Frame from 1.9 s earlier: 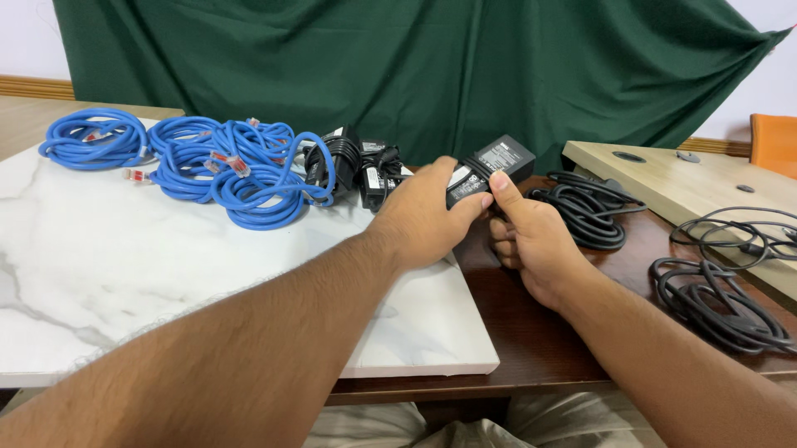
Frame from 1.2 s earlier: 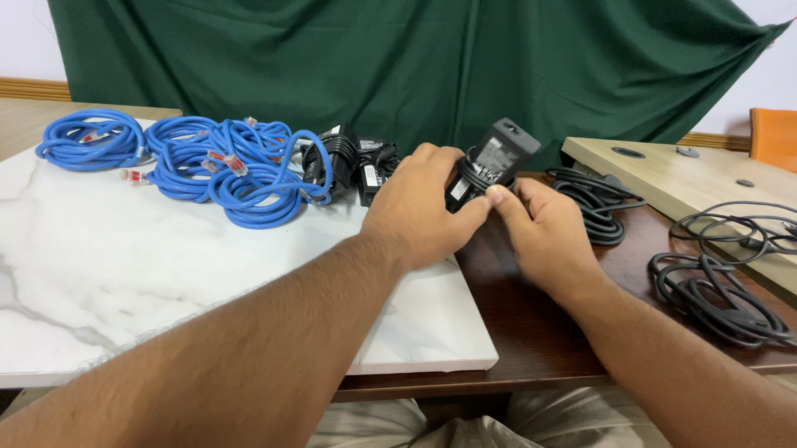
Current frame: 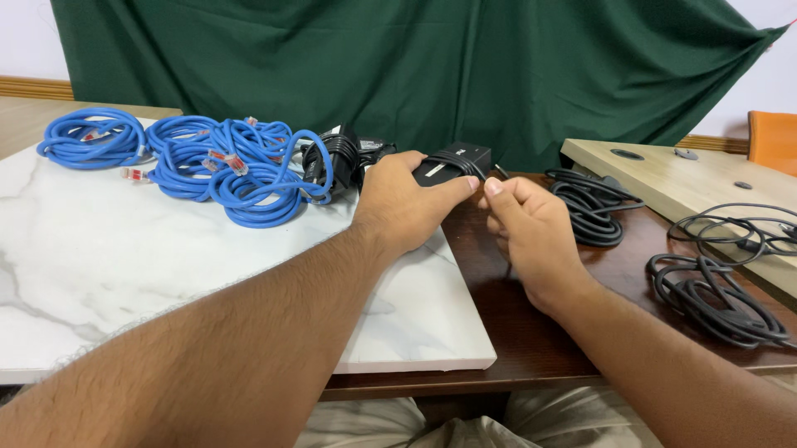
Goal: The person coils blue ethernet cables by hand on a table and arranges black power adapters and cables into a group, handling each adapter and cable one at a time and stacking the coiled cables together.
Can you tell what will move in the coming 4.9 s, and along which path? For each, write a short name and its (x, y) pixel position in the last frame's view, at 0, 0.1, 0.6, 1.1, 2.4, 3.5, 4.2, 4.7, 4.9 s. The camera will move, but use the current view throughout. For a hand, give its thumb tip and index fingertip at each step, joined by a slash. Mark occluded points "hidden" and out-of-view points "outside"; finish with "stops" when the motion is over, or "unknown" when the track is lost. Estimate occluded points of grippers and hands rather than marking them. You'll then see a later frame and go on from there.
black power adapter with wrapped cord: (448, 171) (449, 170) (464, 178) (467, 184) (486, 207) (463, 184) (453, 175) (461, 175) (465, 179)
left hand: (472, 185)/(442, 186) (472, 185)/(445, 185) (471, 170)/(449, 182) (480, 179)/(452, 197) (503, 213)/(474, 226) (495, 191)/(456, 187) (463, 151)/(457, 175) (463, 153)/(463, 187) (467, 155)/(474, 185)
right hand: (496, 183)/(486, 203) (495, 184)/(486, 207) (494, 181)/(497, 204) (483, 192)/(487, 204) (502, 179)/(500, 184) (502, 169)/(474, 172) (482, 208)/(468, 205) (486, 205)/(485, 214) (491, 202)/(490, 196)

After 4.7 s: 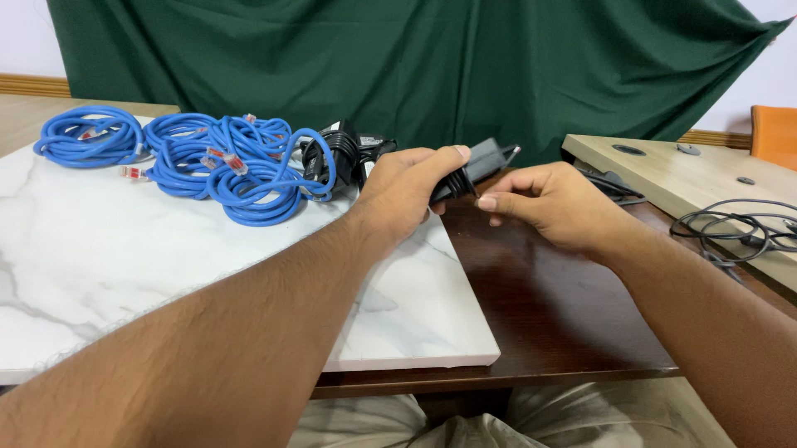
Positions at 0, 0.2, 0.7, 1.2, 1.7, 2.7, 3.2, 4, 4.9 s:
black power adapter with wrapped cord: (461, 173) (465, 177) (473, 198) (487, 218) (486, 220) (470, 213) (476, 214) (470, 213) (469, 209)
left hand: (463, 150)/(463, 185) (467, 153)/(473, 182) (483, 175)/(485, 201) (506, 225)/(474, 203) (513, 243)/(491, 194) (493, 239)/(462, 193) (500, 227)/(473, 201) (496, 212)/(474, 215) (488, 201)/(477, 197)
right hand: (486, 203)/(485, 211) (491, 199)/(490, 194) (510, 210)/(496, 194) (505, 189)/(505, 179) (488, 187)/(489, 172) (519, 188)/(517, 182) (521, 178)/(512, 171) (520, 187)/(512, 175) (518, 185)/(506, 188)

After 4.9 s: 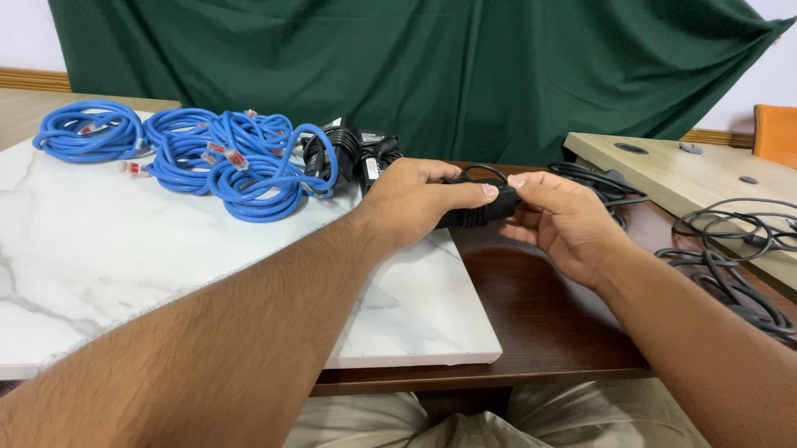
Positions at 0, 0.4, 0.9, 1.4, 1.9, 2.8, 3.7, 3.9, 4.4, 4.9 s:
black power adapter with wrapped cord: (471, 205) (469, 196) (474, 190) (478, 186) (490, 192) (488, 191) (495, 199) (489, 201) (490, 205) (486, 197)
left hand: (490, 197)/(479, 193) (488, 179)/(486, 184) (487, 168)/(479, 171) (504, 204)/(474, 135) (509, 231)/(496, 146) (502, 227)/(491, 141) (507, 234)/(501, 150) (501, 222)/(495, 151) (499, 228)/(506, 162) (493, 221)/(498, 150)
right hand: (520, 181)/(508, 185) (512, 171)/(501, 184) (532, 162)/(522, 179) (541, 158)/(515, 164) (535, 169)/(517, 172) (541, 166)/(520, 167) (527, 187)/(511, 187) (523, 189)/(508, 189) (517, 187)/(506, 190) (507, 192)/(499, 191)

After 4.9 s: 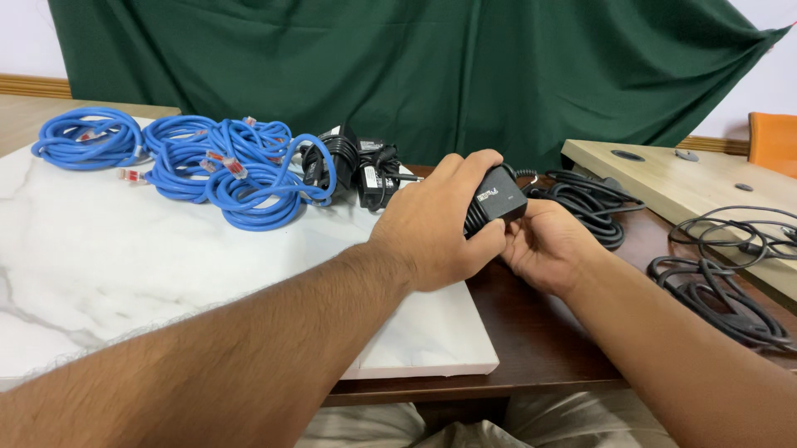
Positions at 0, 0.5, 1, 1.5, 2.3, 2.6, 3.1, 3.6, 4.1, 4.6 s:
black power adapter with wrapped cord: (483, 205) (482, 199) (476, 192) (476, 187) (511, 213) (481, 189) (464, 175) (466, 99) (300, 105) (294, 154)
left hand: (490, 230)/(494, 160) (494, 224)/(489, 152) (496, 213)/(469, 146) (489, 219)/(463, 146) (519, 260)/(499, 184) (495, 230)/(460, 154) (466, 211)/(440, 156) (472, 121)/(438, 63) (308, 95)/(275, 96) (283, 120)/(269, 114)
right hand: (504, 200)/(496, 199) (505, 193)/(490, 191) (495, 201)/(481, 189) (492, 185)/(470, 193) (534, 171)/(496, 183) (489, 190)/(466, 202) (485, 194)/(479, 159) (488, 193)/(466, 187) (470, 196)/(449, 204) (468, 197)/(445, 209)

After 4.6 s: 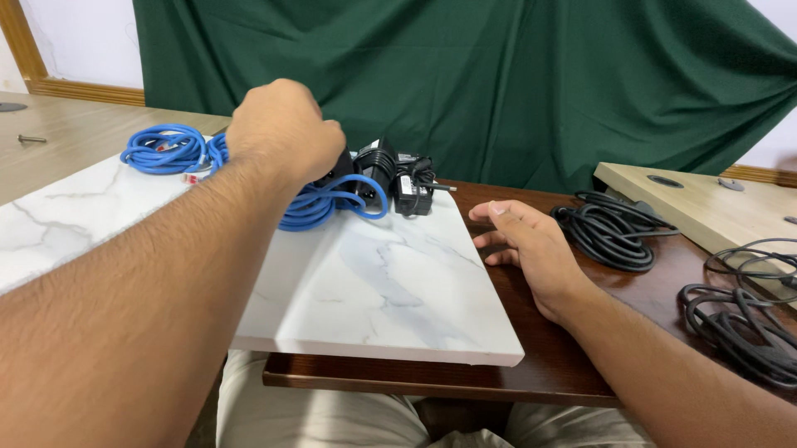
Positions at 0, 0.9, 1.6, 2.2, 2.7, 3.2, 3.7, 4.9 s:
coiled thick black HDMI cable: (604, 238) (604, 238) (598, 208) (557, 183) (535, 218) (511, 184) (501, 171) (469, 157)
left hand: (325, 134)/(313, 128) (555, 213)/(524, 211) (541, 233)/(519, 236) (568, 209)/(533, 211) (532, 210)/(522, 223) (514, 191)/(503, 207) (498, 187)/(484, 201) (483, 180)/(446, 171)
right hand: (495, 207)/(473, 218) (548, 205)/(551, 194) (578, 237)/(605, 218) (557, 207)/(565, 186) (548, 221)/(560, 216) (633, 180)/(614, 216) (719, 179)/(672, 201) (569, 223)/(569, 217)

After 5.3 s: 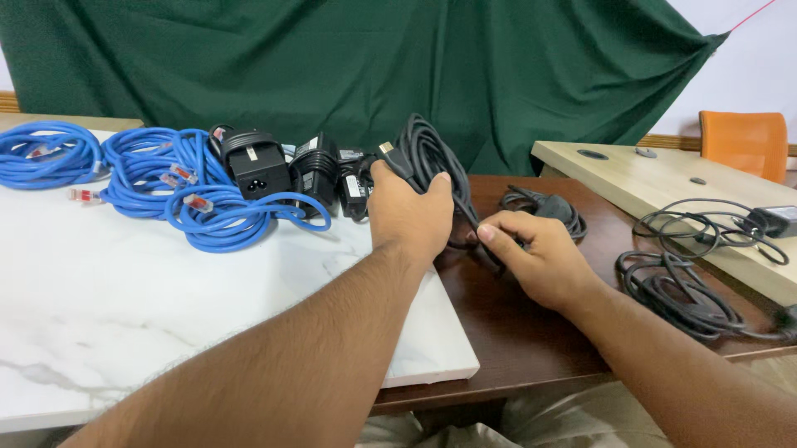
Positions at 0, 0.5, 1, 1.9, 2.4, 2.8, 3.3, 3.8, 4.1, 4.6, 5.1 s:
coiled thick black HDMI cable: (432, 167) (510, 189) (509, 189) (493, 186) (508, 199) (463, 168) (448, 180) (424, 144) (450, 138) (525, 200) (565, 190)
left hand: (444, 177)/(401, 170) (501, 225)/(497, 208) (507, 223)/(504, 200) (497, 213)/(483, 198) (517, 230)/(510, 208) (470, 184)/(456, 189) (426, 155)/(443, 177) (447, 165)/(422, 166) (455, 173)/(437, 149) (481, 228)/(508, 189) (483, 232)/(462, 212)
right hand: (480, 236)/(476, 232) (511, 206)/(503, 210) (507, 220)/(497, 211) (501, 215)/(506, 206) (510, 220)/(505, 212) (517, 222)/(513, 191) (491, 254)/(468, 238) (474, 246)/(496, 255) (472, 259)/(482, 242) (548, 190)/(509, 206) (559, 191)/(549, 175)

